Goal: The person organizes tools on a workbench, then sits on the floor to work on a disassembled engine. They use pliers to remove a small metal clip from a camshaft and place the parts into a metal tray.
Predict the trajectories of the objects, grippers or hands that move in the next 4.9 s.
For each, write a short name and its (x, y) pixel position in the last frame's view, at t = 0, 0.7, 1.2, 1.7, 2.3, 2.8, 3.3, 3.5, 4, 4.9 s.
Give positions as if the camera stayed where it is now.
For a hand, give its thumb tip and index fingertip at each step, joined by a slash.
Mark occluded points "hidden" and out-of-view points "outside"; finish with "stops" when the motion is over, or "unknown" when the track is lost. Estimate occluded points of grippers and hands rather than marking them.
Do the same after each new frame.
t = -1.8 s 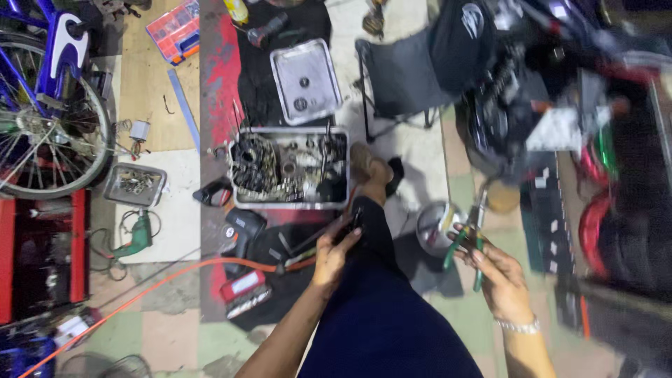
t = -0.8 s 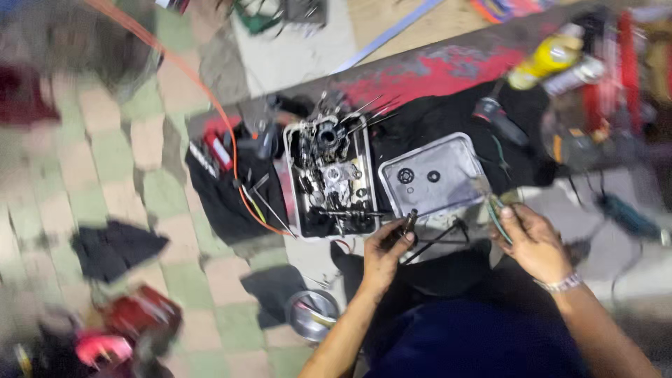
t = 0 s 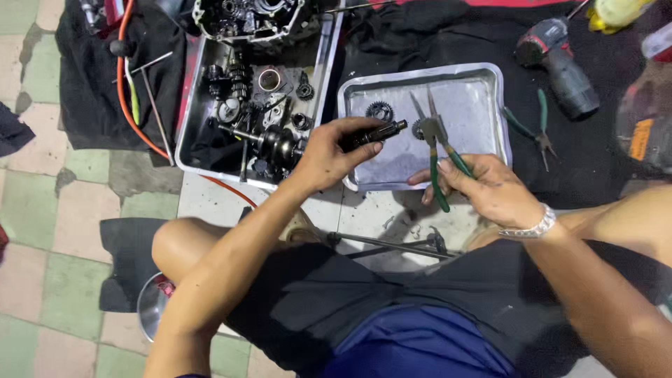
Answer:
green-handled long-nose circlip pliers: (436, 142) (413, 178) (414, 183) (413, 189) (413, 190) (412, 200) (417, 204) (418, 204) (421, 202) (429, 182)
steel shaft with gears: (373, 133) (364, 137) (372, 140) (374, 154) (375, 156) (374, 166) (376, 170) (378, 170) (381, 173) (384, 161)
left hand: (380, 152)/(380, 126) (365, 152)/(371, 122) (370, 154)/(378, 125) (368, 164)/(381, 136) (366, 168)/(383, 143) (368, 177)/(385, 158) (371, 181)/(389, 164) (372, 182)/(389, 164) (374, 183)/(389, 160) (380, 172)/(394, 152)
right hand: (441, 171)/(435, 189) (434, 193)/(426, 213) (443, 205)/(426, 212) (435, 203)/(428, 219) (447, 196)/(435, 220) (438, 206)/(415, 230) (441, 210)/(421, 229) (444, 212)/(428, 232) (435, 207)/(436, 230) (444, 179)/(445, 204)

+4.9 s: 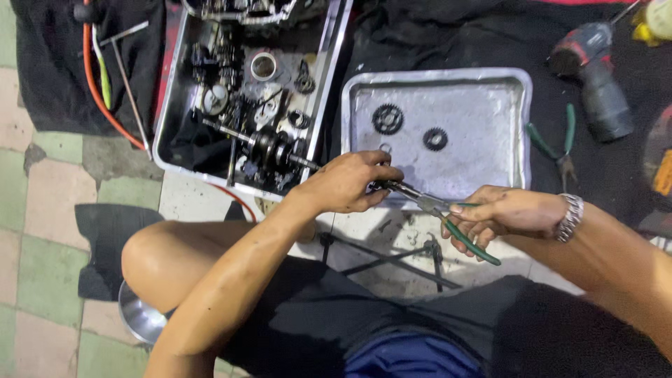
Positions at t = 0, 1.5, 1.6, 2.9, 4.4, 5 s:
green-handled long-nose circlip pliers: (436, 209) (446, 178) (444, 179) (444, 202) (439, 206) (437, 205)
steel shaft with gears: (388, 184) (397, 148) (397, 150) (400, 164) (399, 170) (397, 170)
left hand: (383, 196)/(401, 174) (398, 162)/(408, 139) (399, 163)/(408, 140) (397, 177)/(414, 155) (393, 184)/(412, 167) (392, 182)/(412, 164)
right hand: (453, 209)/(450, 235) (467, 192)/(454, 200) (467, 194)/(453, 203) (465, 211)/(472, 230) (469, 213)/(460, 235) (465, 205)/(441, 226)

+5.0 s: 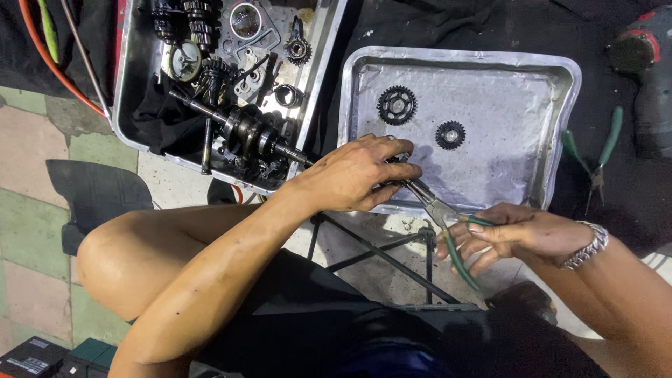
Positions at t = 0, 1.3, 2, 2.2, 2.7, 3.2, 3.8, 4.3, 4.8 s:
green-handled long-nose circlip pliers: (442, 215) (484, 181) (504, 157) (484, 177) (423, 264) (411, 258) stops
steel shaft with gears: (401, 176) (401, 157) (427, 160) (419, 174) (395, 191) (401, 195) stops
left hand: (393, 190)/(419, 172) (403, 183)/(400, 119) (393, 138)/(417, 132) (392, 160)/(420, 146) (387, 181)/(398, 162) (400, 192)/(411, 174) stops
right hand: (474, 225)/(443, 236) (481, 203)/(461, 196) (462, 193)/(464, 192) (443, 211)/(447, 209) (428, 297)/(407, 272) (421, 286)/(398, 272) (418, 290)/(393, 276) (421, 287)/(393, 276) (416, 273)/(392, 288)

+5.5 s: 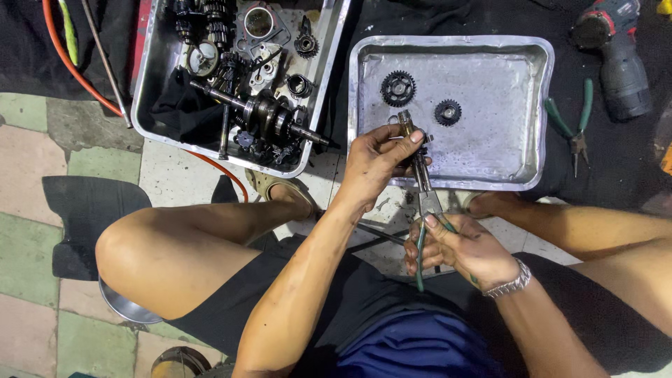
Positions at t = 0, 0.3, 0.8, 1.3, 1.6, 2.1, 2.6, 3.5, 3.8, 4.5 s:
green-handled long-nose circlip pliers: (429, 206) (431, 205) (435, 205) (433, 198) (436, 198) (437, 206) (421, 153) (436, 176) (438, 157) (434, 154)
steel shaft with gears: (415, 147) (414, 147) (419, 146) (414, 145) (417, 141) (400, 132) (366, 115) (378, 126) (388, 126) (390, 129)
left hand: (417, 136)/(418, 133) (417, 133)/(417, 133) (425, 135)/(417, 136) (407, 132)/(410, 133) (422, 134)/(410, 130) (395, 117)/(391, 119) (361, 98)/(361, 105) (377, 108)/(374, 106) (382, 111)/(379, 116) (386, 112)/(383, 120)
right hand: (429, 217)/(413, 242) (429, 216)/(415, 238) (434, 217)/(422, 237) (428, 210)/(417, 229) (434, 209)/(425, 228) (434, 215)/(425, 234) (420, 152)/(403, 169) (440, 170)/(424, 179) (436, 165)/(422, 175) (429, 162)/(416, 173)

